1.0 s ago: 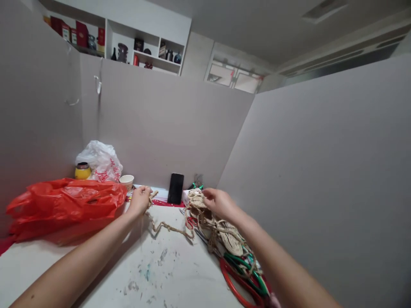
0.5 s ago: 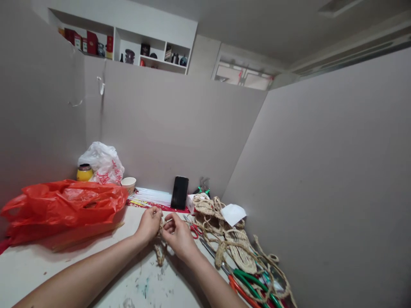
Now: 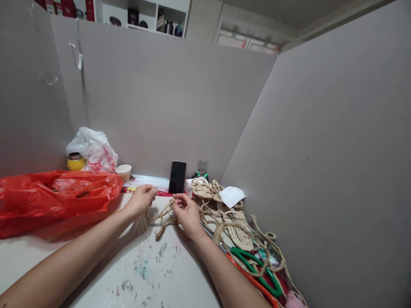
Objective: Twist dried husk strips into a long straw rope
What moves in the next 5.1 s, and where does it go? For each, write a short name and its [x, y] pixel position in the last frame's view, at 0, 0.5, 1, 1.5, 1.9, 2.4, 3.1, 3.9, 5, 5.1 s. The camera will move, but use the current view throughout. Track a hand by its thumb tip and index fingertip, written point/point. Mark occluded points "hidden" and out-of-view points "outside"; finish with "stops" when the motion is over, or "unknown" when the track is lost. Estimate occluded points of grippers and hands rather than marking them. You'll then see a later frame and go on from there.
twisted straw rope: [164, 218] [157, 232] [159, 232] [159, 226] [160, 226] [158, 227] [155, 221] [157, 219] [155, 201] [158, 203]
left hand: [159, 188]/[154, 195] [160, 195]/[161, 199] [160, 195]/[160, 200] [166, 193]/[163, 199] [166, 194]/[163, 199] [166, 195]/[162, 200] [162, 190]/[158, 197] [160, 196]/[160, 194] [148, 191]/[145, 193] [149, 191]/[147, 193]
right hand: [174, 204]/[173, 198] [162, 211]/[158, 208] [161, 210]/[157, 208] [165, 210]/[164, 201] [164, 211]/[163, 201] [166, 214]/[163, 208] [161, 212]/[163, 206] [156, 216]/[155, 214] [172, 206]/[173, 205] [176, 199]/[176, 200]

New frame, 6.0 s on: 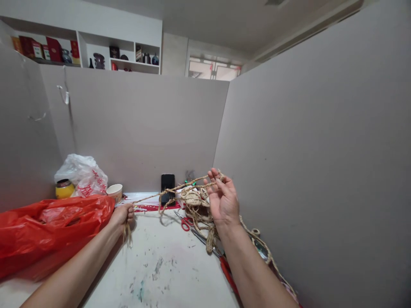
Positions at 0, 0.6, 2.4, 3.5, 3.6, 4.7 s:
twisted straw rope: [168, 192] [168, 218] [96, 255] [99, 260] [113, 258] [161, 251]
woven straw bundle: [194, 198] [194, 198] [176, 231] [198, 197] stops
left hand: [135, 204]/[131, 207] [151, 207]/[148, 212] [57, 171]/[57, 175] [118, 188]/[121, 201] [125, 191]/[128, 204] [154, 235]/[161, 230]
right hand: [218, 179]/[223, 178] [176, 206]/[172, 196] [174, 224]/[165, 223] [141, 209]/[138, 196] [138, 216]/[136, 212] [164, 210]/[165, 215]

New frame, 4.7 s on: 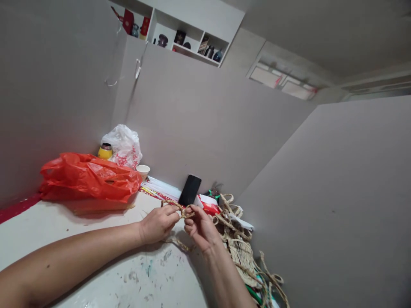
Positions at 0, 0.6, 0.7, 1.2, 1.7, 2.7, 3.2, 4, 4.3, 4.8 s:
twisted straw rope: [178, 240] [180, 240] [181, 240] [185, 240] [188, 246] [165, 230] [160, 235] [165, 214] [160, 218] [160, 219]
left hand: [174, 223]/[182, 222] [171, 231]/[180, 229] [171, 232]/[178, 229] [178, 237]/[186, 237] [182, 233]/[182, 240] [167, 218]/[168, 220] [164, 215]/[163, 216] [166, 214]/[161, 216] [165, 213]/[160, 214] [162, 217]/[161, 217]
right hand: [191, 206]/[190, 210] [180, 217]/[178, 220] [182, 217]/[181, 221] [188, 223]/[191, 227] [198, 204]/[200, 213] [164, 201]/[165, 204] [168, 240]/[168, 241] [175, 215]/[174, 227] [159, 214]/[155, 217] [162, 221]/[162, 223]

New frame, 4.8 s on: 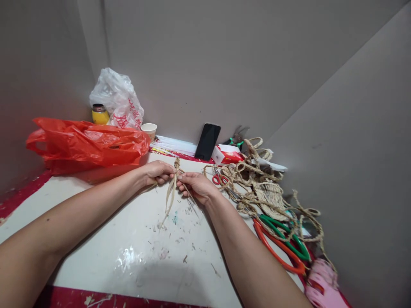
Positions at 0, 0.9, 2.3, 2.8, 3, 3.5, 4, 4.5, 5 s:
twisted straw rope: [176, 177] [177, 173] hidden [180, 184] [180, 177] [181, 174] stops
wide dried husk strip: hidden hidden [123, 170] [190, 193] [188, 213] [172, 218] [172, 222] stops
right hand: [177, 178]/[179, 180] [177, 174]/[180, 179] [105, 168]/[113, 177] [166, 164]/[171, 166] [174, 191]/[182, 197] [176, 188]/[179, 195] [173, 192]/[174, 197] [174, 185]/[177, 190] [174, 185]/[177, 193]

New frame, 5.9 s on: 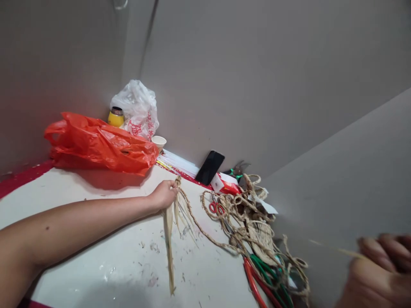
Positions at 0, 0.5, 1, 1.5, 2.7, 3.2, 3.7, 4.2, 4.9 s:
twisted straw rope: [195, 221] [178, 186] [194, 215] [180, 200] [181, 193] [185, 193] [182, 194] [179, 192] [182, 189]
wide dried husk strip: [169, 240] [191, 235] [127, 194] stops
left hand: [181, 188]/[177, 192] [178, 189]/[177, 192] [178, 174]/[176, 174] [182, 188]/[179, 192] [183, 191]/[182, 194] [183, 189]/[182, 192] [180, 189]/[180, 189] [180, 187]/[178, 188] [183, 187]/[181, 189]

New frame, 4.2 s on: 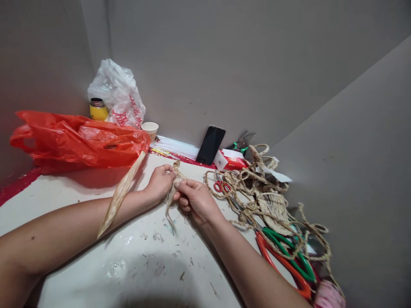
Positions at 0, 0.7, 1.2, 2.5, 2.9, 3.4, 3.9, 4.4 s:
twisted straw rope: [176, 180] [178, 176] [179, 176] [199, 205] [180, 177] [181, 185] [182, 183] [178, 182]
thin husk sliver: hidden hidden hidden hidden hidden [186, 198] [172, 252] [172, 252]
right hand: [176, 182]/[179, 192] [174, 188]/[177, 192] [175, 188]/[178, 192] [315, 152]/[333, 160] [174, 198]/[181, 206] [191, 183]/[184, 189] [187, 197]/[184, 199] [182, 177]/[184, 179]

